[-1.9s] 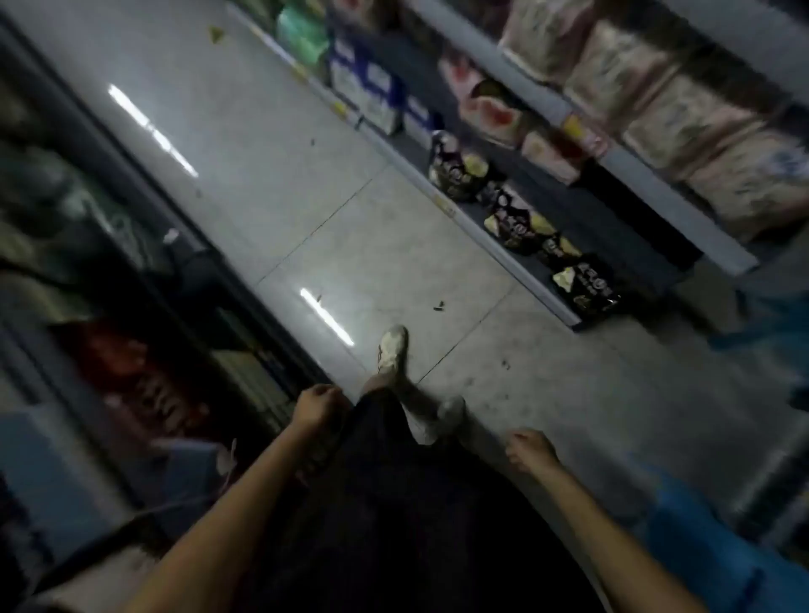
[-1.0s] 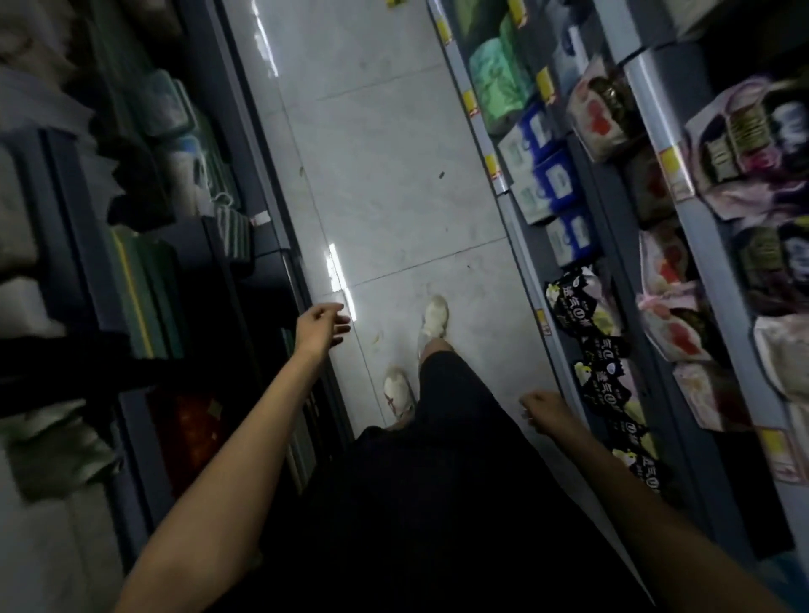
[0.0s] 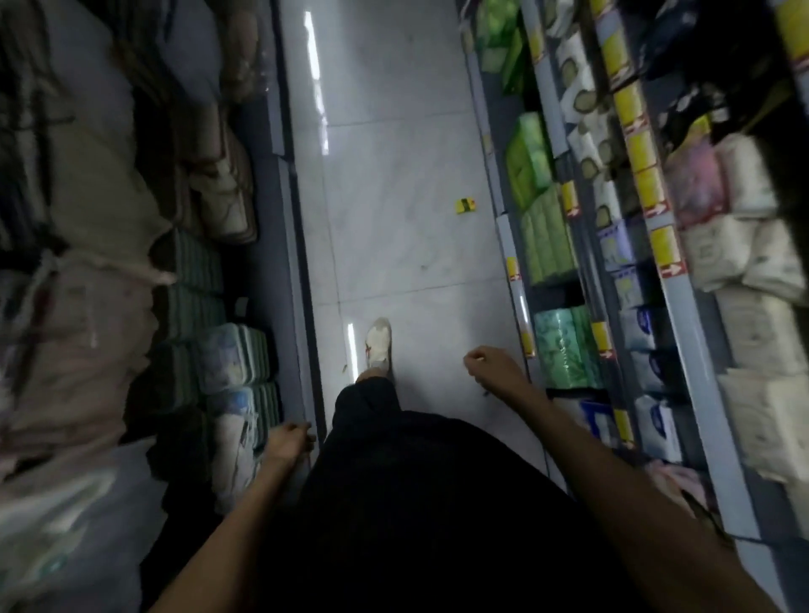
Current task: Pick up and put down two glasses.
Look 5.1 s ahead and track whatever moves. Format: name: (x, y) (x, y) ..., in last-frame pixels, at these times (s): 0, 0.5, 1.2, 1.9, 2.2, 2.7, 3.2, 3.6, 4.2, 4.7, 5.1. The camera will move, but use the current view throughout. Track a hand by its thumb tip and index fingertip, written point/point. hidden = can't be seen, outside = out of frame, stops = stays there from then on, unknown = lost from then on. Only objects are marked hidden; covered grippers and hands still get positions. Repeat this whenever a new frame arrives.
left hand: (306, 432)/(312, 439) outside unknown
right hand: (468, 361)/(466, 369) outside unknown

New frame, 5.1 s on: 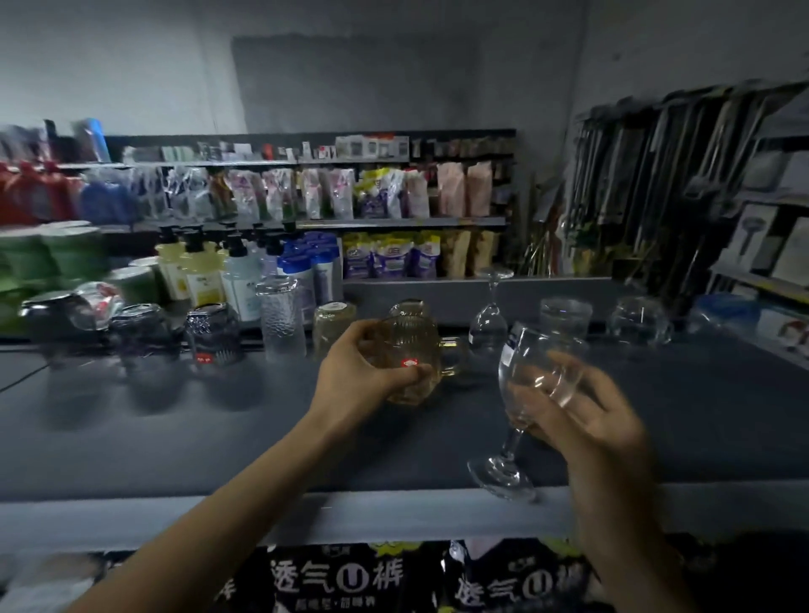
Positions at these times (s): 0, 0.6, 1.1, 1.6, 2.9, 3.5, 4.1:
clear stemmed wine glass: (535, 386) (546, 375) (544, 385) (583, 340) (518, 319) (589, 345) hidden
left hand: (430, 376)/(388, 327) (428, 366)/(391, 327) (424, 393)/(366, 329) (553, 390)/(533, 327) (521, 334)/(489, 307) (538, 448)/(522, 408) outside
right hand: (525, 403)/(542, 361) (543, 377)/(550, 351) (548, 385)/(553, 351) (579, 358)/(570, 309) (513, 315)/(525, 299) (608, 440)/(600, 388) outside

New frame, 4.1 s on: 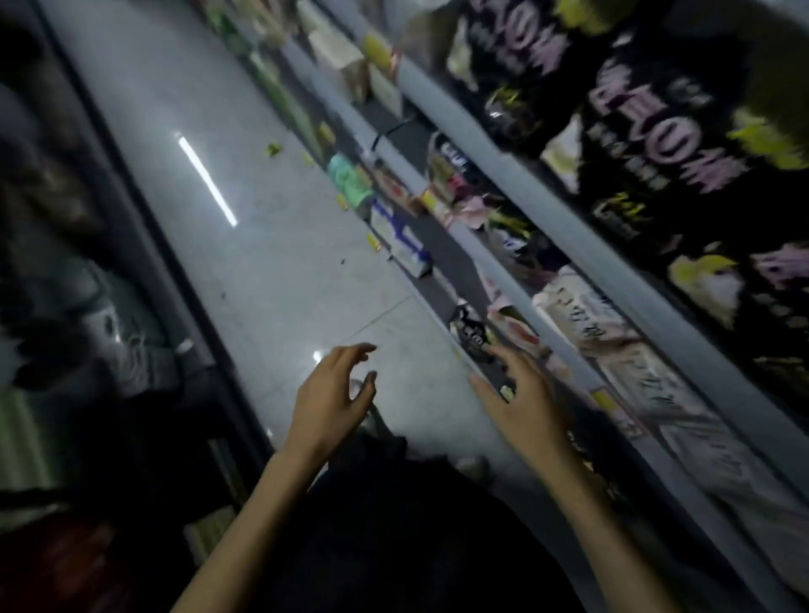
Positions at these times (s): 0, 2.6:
left hand: (373, 374)/(376, 347) outside
right hand: (470, 374)/(479, 348) outside

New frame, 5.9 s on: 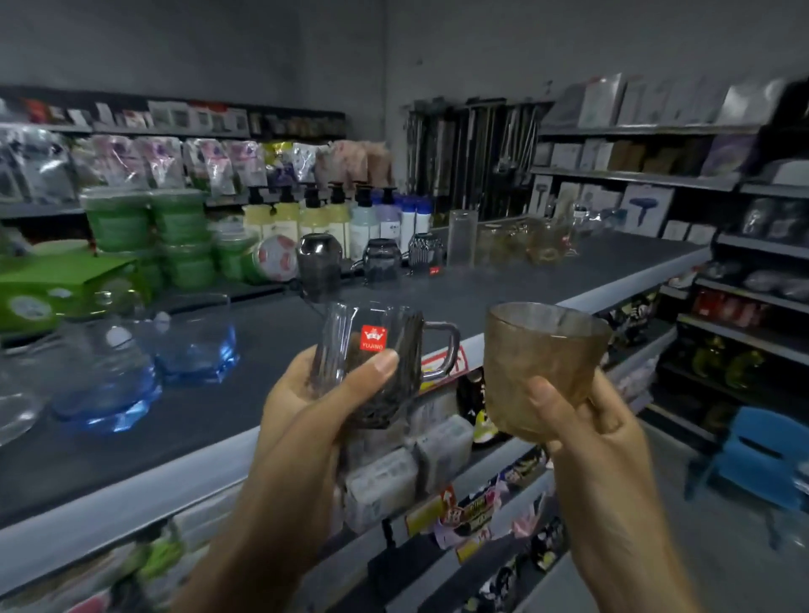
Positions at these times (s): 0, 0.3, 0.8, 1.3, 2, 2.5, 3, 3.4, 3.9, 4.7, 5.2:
smoky gray glass mug: (369, 363) (407, 296) (459, 264) (472, 256) (455, 263) (459, 259) (459, 259) (459, 259) (459, 259) hidden hidden
amber glass tumbler: (544, 369) (523, 279) (539, 244) (570, 233) (556, 244) (578, 244) (560, 241) (533, 243) (535, 243) hidden hidden
left hand: (394, 367)/(383, 347) (437, 297)/(410, 288) (479, 270)/(446, 257) (492, 259)/(452, 246) (473, 269)/(439, 254) (555, 243)/(529, 231) (573, 237)/(541, 226) (540, 242)/(517, 227) (536, 247)/(507, 232) outside outside
right hand: (532, 391)/(536, 342) (516, 287)/(517, 275) (531, 261)/(526, 245) (561, 242)/(556, 232) (547, 257)/(545, 244) (586, 260)/(564, 241) (555, 258)/(552, 238) (528, 255)/(530, 237) (542, 259)/(540, 247) (610, 532)/(578, 518) outside

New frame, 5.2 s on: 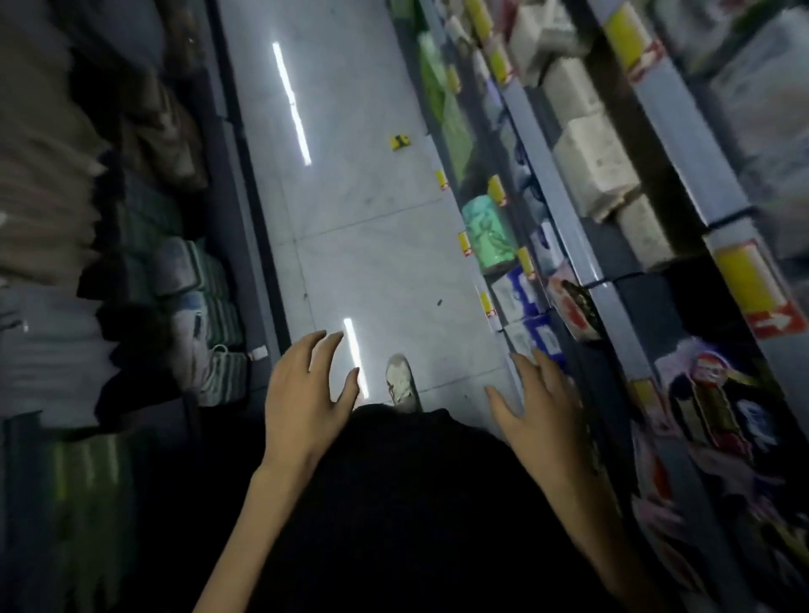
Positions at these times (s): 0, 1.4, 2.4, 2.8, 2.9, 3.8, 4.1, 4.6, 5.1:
left hand: (354, 371)/(336, 334) outside outside outside outside outside outside unknown
right hand: (489, 394)/(514, 358) outside outside outside outside unknown

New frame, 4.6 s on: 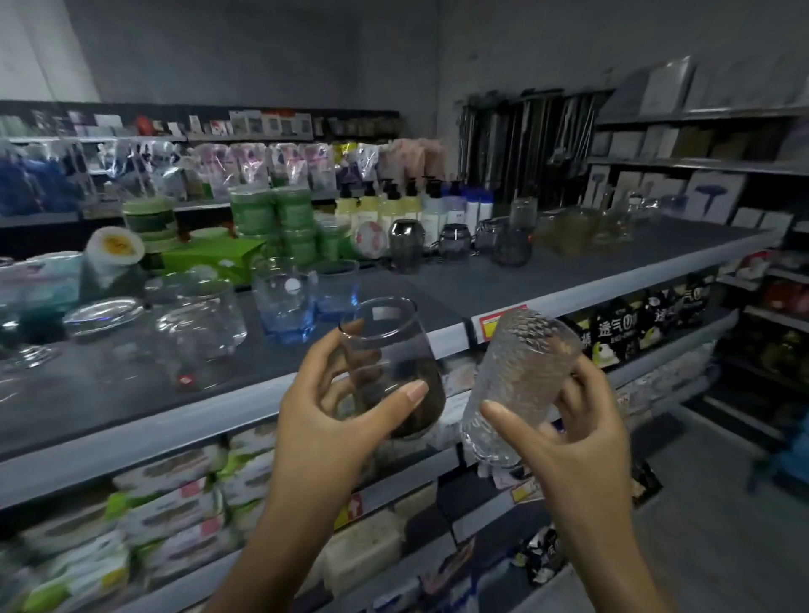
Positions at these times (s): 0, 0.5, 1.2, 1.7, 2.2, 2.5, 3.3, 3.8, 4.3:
smoky gray rounded tumbler: (392, 368) (474, 269) (445, 247) (433, 252) stops
tall clear textured glass: (518, 387) (550, 285) (527, 235) (526, 237) (563, 228) (603, 223) (565, 222) (556, 226) (562, 223)
left hand: (423, 393)/(369, 323) (500, 278)/(457, 253) (468, 246)/(429, 238) (451, 253)/(419, 240) (515, 231)/(474, 210) (624, 213)/(594, 185) (573, 211)/(545, 196) (565, 214)/(534, 204) (566, 211)/(543, 202)
right hand: (488, 419)/(545, 342) (537, 297)/(555, 265) (518, 250)/(525, 224) (517, 250)/(525, 227) (563, 239)/(556, 215) (591, 241)/(583, 215) (564, 235)/(575, 218) (561, 236)/(554, 221) (563, 239)/(562, 221)

